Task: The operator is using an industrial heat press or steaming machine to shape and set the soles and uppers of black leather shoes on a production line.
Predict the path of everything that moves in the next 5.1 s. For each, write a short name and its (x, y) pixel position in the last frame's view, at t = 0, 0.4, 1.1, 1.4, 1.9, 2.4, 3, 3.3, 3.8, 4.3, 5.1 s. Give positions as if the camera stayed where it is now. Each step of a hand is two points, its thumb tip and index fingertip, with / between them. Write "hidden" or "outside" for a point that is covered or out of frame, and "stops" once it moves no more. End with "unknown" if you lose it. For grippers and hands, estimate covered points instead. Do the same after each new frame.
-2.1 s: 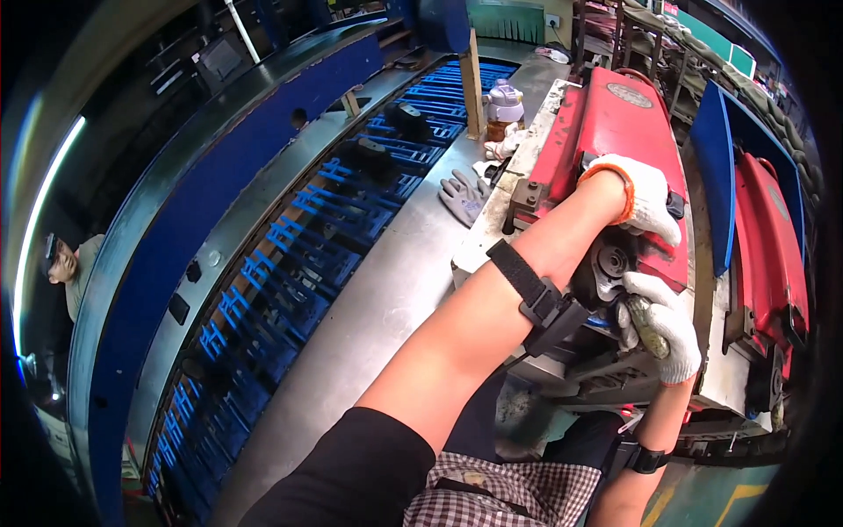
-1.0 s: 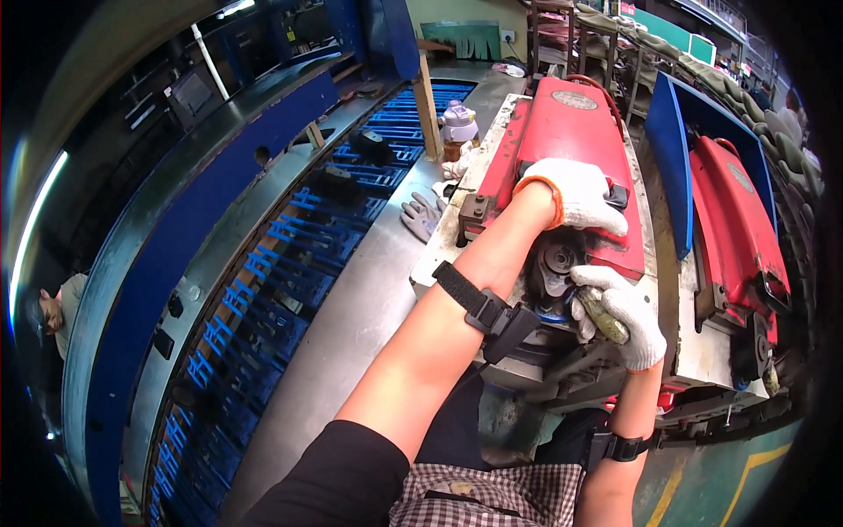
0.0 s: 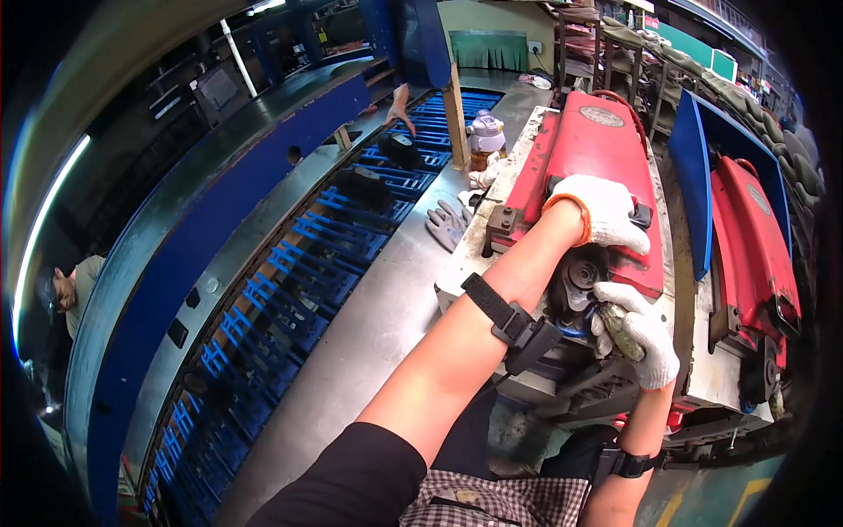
red press lid with black handle: (599, 161) (599, 161) (599, 161) (599, 161) (599, 154) (653, 109) (615, 76) stops
tape-wrapped locking lever: (622, 332) (622, 332) (622, 332) (623, 336) (516, 321) (524, 320) stops
black leather shoe: hidden hidden hidden hidden hidden (591, 186) (572, 183) (481, 212) (344, 229) (339, 211) (347, 204)
left hand: (646, 252)/(611, 228) (647, 252)/(612, 226) (646, 250)/(613, 226) (651, 249)/(616, 223) (627, 228)/(613, 208) (659, 78)/(659, 56) (460, 219)/(488, 202) (436, 216)/(514, 214) (353, 219)/(354, 223) (357, 226)/(339, 227) (217, 371)/(219, 368)
right hand: (626, 316)/(600, 290) (628, 317)/(600, 288) (628, 317)/(601, 291) (632, 313)/(613, 312) (521, 325)/(524, 290) (615, 238)/(623, 213) (621, 180)/(610, 164) (562, 228)/(544, 182) (650, 325)/(661, 290) (641, 332)/(641, 314) (637, 326)/(637, 309)

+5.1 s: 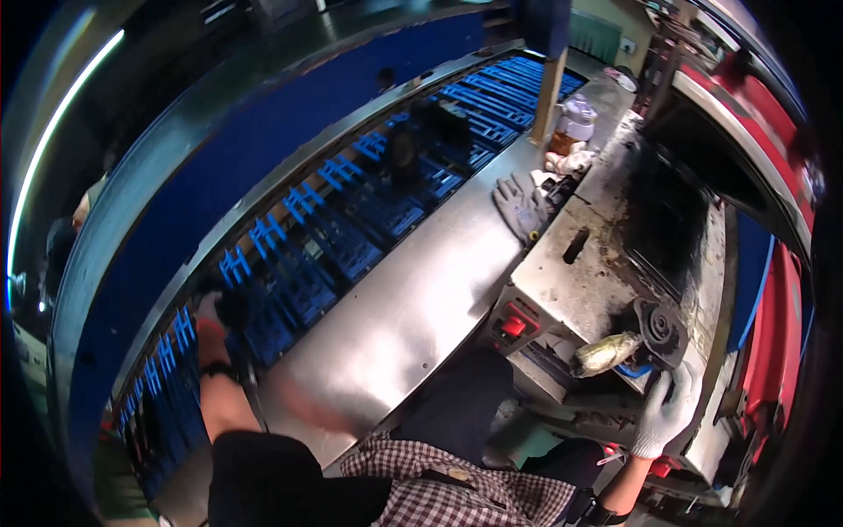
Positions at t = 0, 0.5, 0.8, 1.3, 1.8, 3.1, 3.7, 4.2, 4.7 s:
red press lid with black handle: (738, 132) (738, 132) (738, 132) (738, 132) (764, 154) (694, 207) (701, 208) stops
tape-wrapped locking lever: (606, 354) (606, 354) (606, 354) (606, 354) (606, 354) (628, 381) (672, 387) stops
black leather shoe: (227, 308) (361, 282) (612, 261) (681, 234) (671, 215) hidden hidden hidden hidden
left hand: (216, 294)/(218, 291) (300, 291)/(344, 267) (517, 232)/(562, 228) (675, 208)/(651, 150) unknown
right hand: (670, 375)/(677, 361) (630, 355)/(631, 317) (632, 298)/(621, 224) (715, 217)/(685, 214) (649, 201)/(676, 191) (653, 365)/(619, 355) (742, 472)/(751, 467) (747, 473)/(752, 468) (748, 471)/(750, 464)

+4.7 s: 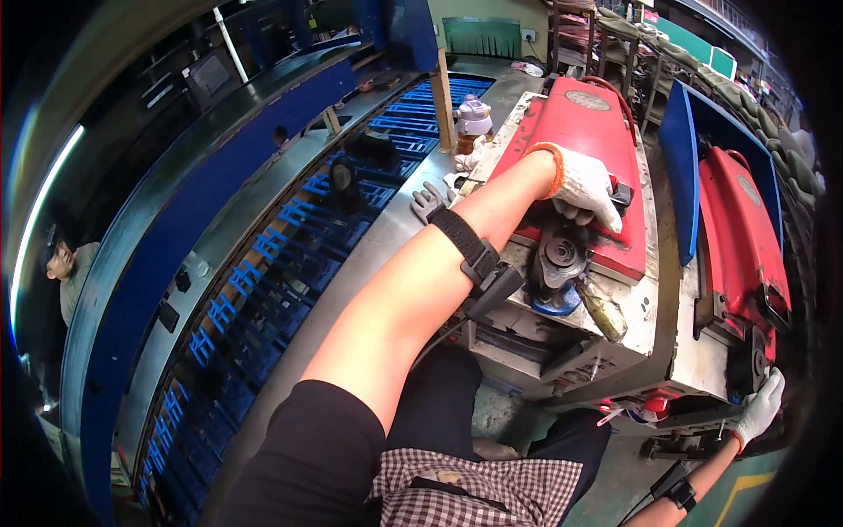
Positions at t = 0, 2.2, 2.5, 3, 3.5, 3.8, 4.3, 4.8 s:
left hand: (616, 232)/(588, 223) (622, 237)/(592, 225) (617, 235)/(588, 223) (617, 234)/(589, 222) (615, 234)/(589, 221) (617, 235)/(591, 222) (620, 236)/(590, 222) (727, 273)/(728, 234)

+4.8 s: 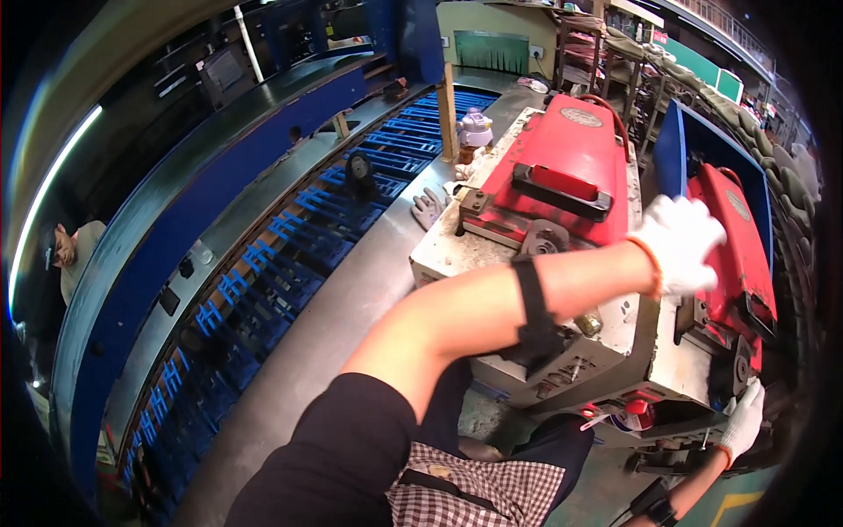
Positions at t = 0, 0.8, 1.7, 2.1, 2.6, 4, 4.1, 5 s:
red press lid with black handle: (734, 250) (760, 235) (754, 185) stops
tape-wrapped locking lever: (748, 393) (724, 403) stops
black leather shoe: hidden (726, 293) (714, 294) (522, 241) (335, 215) (312, 198) stops
black leather shoe: (200, 348) (200, 348) (200, 348) (200, 348) (200, 348) (228, 336) (223, 337) (200, 328)
left hand: (704, 275)/(706, 238) (796, 257)/(795, 234) (629, 278)/(629, 238) (494, 329)/(529, 269) (340, 216)/(345, 217) (220, 321)/(213, 335) (222, 320)/(216, 335) (212, 324)/(196, 333)
right hand: (754, 380)/(753, 378) (752, 333)/(760, 317) (762, 302)/(734, 291) (637, 357)/(627, 310) (579, 302)/(576, 270) (575, 292)/(575, 267) stops

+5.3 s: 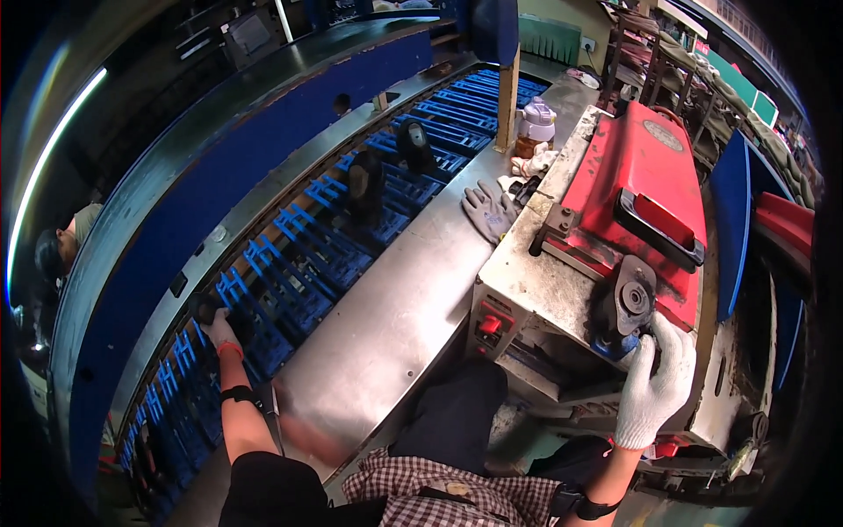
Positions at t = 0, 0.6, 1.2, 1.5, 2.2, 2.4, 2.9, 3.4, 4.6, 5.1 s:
red press lid with black handle: (784, 231) (784, 231) (784, 231) (784, 231) (784, 231) (814, 284) (807, 296) (774, 321) (773, 307) (773, 307)
black leather shoe: (208, 311) (207, 311) (274, 331) (521, 386) (775, 382) (775, 338) (769, 325) hidden hidden hidden
left hand: (224, 308)/(209, 312) (222, 307)/(207, 311) (253, 353)/(277, 334) (350, 412)/(412, 350) unknown
right hand: (653, 341)/(659, 316) (650, 339)/(658, 315) (646, 344)/(657, 324) (539, 494)/(593, 411) (789, 375)/(789, 353) (781, 323)/(783, 313) (757, 329)/(772, 309) (719, 451)/(734, 437) unknown

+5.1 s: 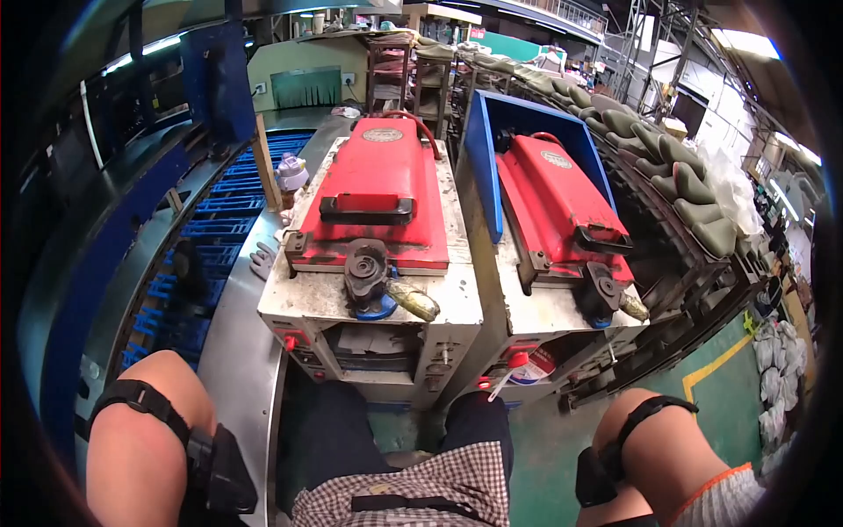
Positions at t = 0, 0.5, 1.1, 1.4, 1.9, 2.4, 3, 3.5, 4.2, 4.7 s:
red press lid with black handle: (378, 180) (378, 180) (378, 180) (378, 180) (378, 180) (378, 180) (378, 180) (378, 180) (378, 180) (392, 167)
tape-wrapped locking lever: (414, 302) (414, 302) (414, 302) (414, 302) (414, 302) (414, 302) (414, 302) (414, 302) (419, 305) (342, 312)

